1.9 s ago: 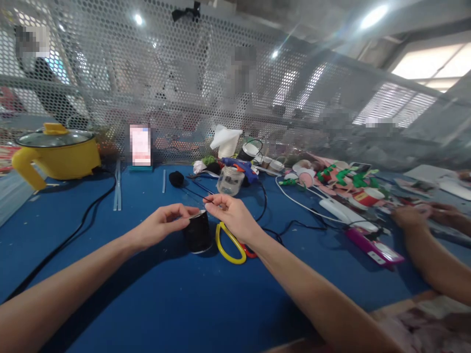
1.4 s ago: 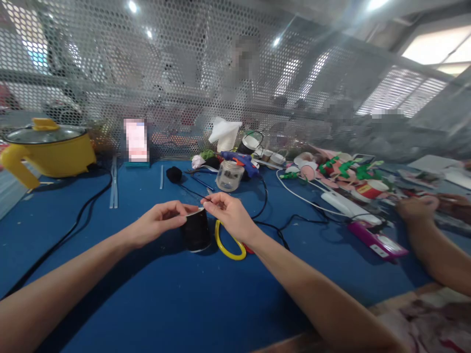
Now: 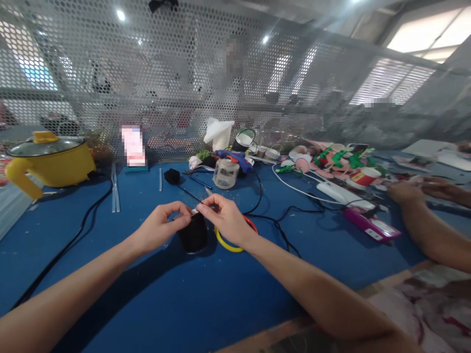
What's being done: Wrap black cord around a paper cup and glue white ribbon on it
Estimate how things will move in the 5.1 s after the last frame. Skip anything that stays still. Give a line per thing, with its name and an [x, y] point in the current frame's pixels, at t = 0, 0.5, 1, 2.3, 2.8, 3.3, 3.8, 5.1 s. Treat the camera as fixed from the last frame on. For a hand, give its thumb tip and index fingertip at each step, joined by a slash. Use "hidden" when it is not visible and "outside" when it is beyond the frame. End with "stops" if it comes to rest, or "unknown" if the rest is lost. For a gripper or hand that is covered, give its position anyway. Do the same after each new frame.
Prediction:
paper cup wrapped in black cord: [193, 233] [193, 234] [200, 225] [192, 216] stops
blue hot glue gun: [235, 158] [235, 158] [235, 158] [230, 172] [222, 209] [219, 211] [220, 209] [222, 205]
left hand: [193, 217]/[189, 222] [191, 216]/[186, 221] [190, 215]/[186, 219] [183, 209]/[181, 212] [182, 207]/[180, 212] stops
right hand: [198, 206]/[202, 211] [200, 207]/[205, 210] [210, 193]/[206, 200] [225, 186]/[222, 186] [215, 219]/[218, 225] [213, 222]/[218, 231] [213, 221]/[221, 231] [214, 214]/[221, 224]

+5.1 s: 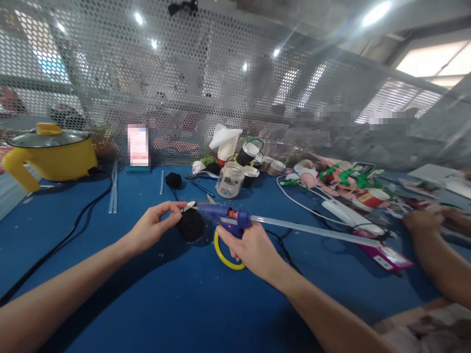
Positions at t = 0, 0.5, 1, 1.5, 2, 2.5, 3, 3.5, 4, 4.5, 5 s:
paper cup wrapped in black cord: [191, 224] [190, 223] [190, 224] [191, 223] [190, 224] [191, 225] [191, 223] [192, 223] [189, 223] [189, 223] [195, 237]
blue hot glue gun: [227, 218] [227, 214] [223, 222] [229, 214] [225, 220] [225, 220] [229, 211] [236, 204] [242, 159] [236, 165] [243, 168]
left hand: [184, 211]/[180, 219] [183, 212]/[180, 218] [183, 213]/[180, 219] [183, 213]/[180, 219] [184, 213]/[180, 218] [184, 214]/[180, 220] [185, 213]/[182, 220] [184, 213]/[181, 220] [183, 213]/[179, 220] [183, 214]/[179, 221] [189, 228]/[187, 234]
right hand: [217, 226]/[224, 237] [218, 224]/[225, 236] [214, 232]/[219, 238] [218, 223]/[230, 239] [215, 230]/[219, 237] [215, 231]/[223, 241] [221, 222]/[230, 238] [225, 214]/[230, 226] [236, 157]/[239, 170] [239, 160]/[241, 172] [180, 200]/[189, 226]

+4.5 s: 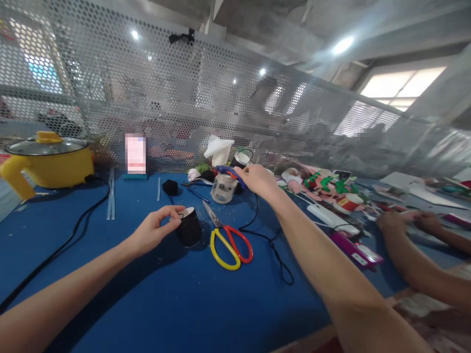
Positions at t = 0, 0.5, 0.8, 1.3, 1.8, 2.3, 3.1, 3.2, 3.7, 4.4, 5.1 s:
paper cup wrapped in black cord: [188, 227] [194, 239] [192, 236] [194, 239] [194, 239] [191, 240] [187, 244] [186, 244] [185, 243] [190, 242] [192, 245]
left hand: [183, 218]/[179, 225] [189, 230]/[186, 237] [187, 226]/[184, 232] [188, 225]/[184, 231] [186, 225]/[184, 231] [184, 233]/[183, 228] [192, 228]/[187, 229] [193, 227]/[187, 230] [190, 226]/[183, 230] [189, 225]/[184, 227] [192, 232]/[189, 234]
right hand: [233, 168]/[235, 180] [180, 205]/[189, 229] [194, 210]/[197, 212] [206, 217]/[209, 219] [203, 214]/[205, 217] [199, 214]/[202, 219] [196, 220]/[199, 225] [196, 221]/[198, 225] [199, 222]/[200, 224] [208, 215]/[201, 217] [198, 223]/[196, 232]

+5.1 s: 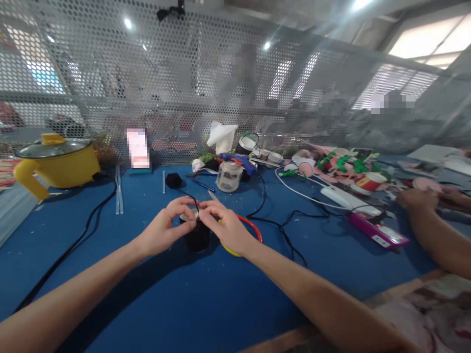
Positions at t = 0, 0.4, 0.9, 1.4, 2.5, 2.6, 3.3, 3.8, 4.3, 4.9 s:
paper cup wrapped in black cord: [197, 234] [196, 234] [197, 234] [196, 230] [180, 204] [179, 207] [169, 212] [163, 199] [166, 211] [160, 209]
red and yellow scissors: [243, 230] [243, 230] [243, 230] [243, 230] [227, 223] [227, 223] [244, 219] [236, 221] [236, 227] [233, 235]
left hand: [196, 222]/[192, 224] [197, 223]/[193, 223] [195, 218]/[192, 224] [183, 199]/[181, 205] [195, 214]/[181, 204] [192, 215]/[179, 206] [178, 213]/[169, 203] [165, 209]/[160, 183] [171, 204]/[170, 204] [160, 205]/[164, 194]
right hand: [201, 213]/[200, 222] [199, 216]/[201, 221] [200, 216]/[202, 222] [201, 214]/[202, 220] [230, 226]/[226, 220] [232, 227]/[226, 219] [239, 222]/[237, 222] [227, 216]/[218, 208] [228, 228]/[215, 223] [222, 258]/[219, 232]

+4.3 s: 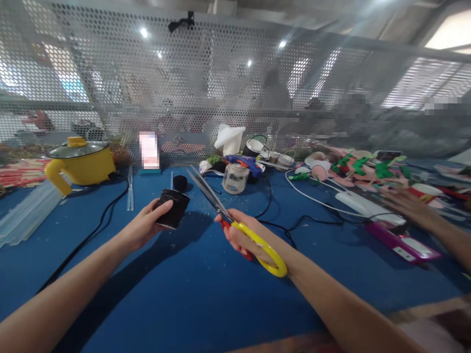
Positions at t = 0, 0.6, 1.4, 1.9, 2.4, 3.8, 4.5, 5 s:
paper cup wrapped in black cord: [171, 209] [166, 206] [177, 217] [180, 221] [181, 221] [203, 216] [210, 206] [211, 203]
red and yellow scissors: [235, 227] [234, 235] [228, 233] [225, 227] [225, 226] [241, 224] stops
left hand: [176, 202]/[176, 202] [165, 203]/[170, 193] [178, 207]/[182, 204] [184, 209]/[182, 211] [185, 210]/[183, 212] [191, 232]/[189, 212] [187, 183]/[185, 179] [211, 164]/[209, 160]
right hand: [226, 227]/[216, 222] [222, 256]/[221, 231] [214, 248]/[220, 225] [212, 245]/[222, 224] [214, 236]/[223, 226] [201, 222]/[209, 220] [215, 211]/[216, 196] [227, 201]/[232, 213]

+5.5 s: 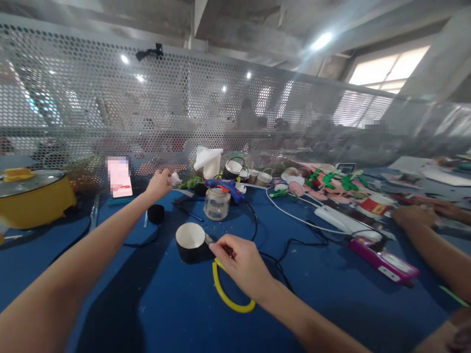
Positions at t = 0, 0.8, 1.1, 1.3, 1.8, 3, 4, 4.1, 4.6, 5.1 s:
paper cup wrapped in black cord: [191, 241] [191, 241] [191, 241] [191, 241] [191, 241] [191, 241] [192, 262] [191, 274] [190, 280] [193, 297]
white ribbon: [174, 179] outside [147, 351] outside [87, 335] [178, 314] [177, 294] [183, 298] [182, 301] [180, 313]
left hand: [176, 182]/[174, 176] [145, 338]/[157, 322] [152, 321]/[158, 306] [164, 309]/[166, 310] [177, 285]/[189, 264] [190, 271]/[185, 269] [185, 273]/[179, 277] [185, 275]/[178, 280] [186, 276]/[179, 278] [184, 288]/[178, 288]
right hand: [212, 244]/[217, 256] [187, 329]/[182, 306] [188, 316]/[190, 313] [195, 287]/[197, 292] [195, 278]/[193, 281] [196, 296]/[186, 290] [199, 265]/[194, 260] [200, 274]/[193, 270] [192, 284]/[194, 281] [199, 289]/[201, 293]

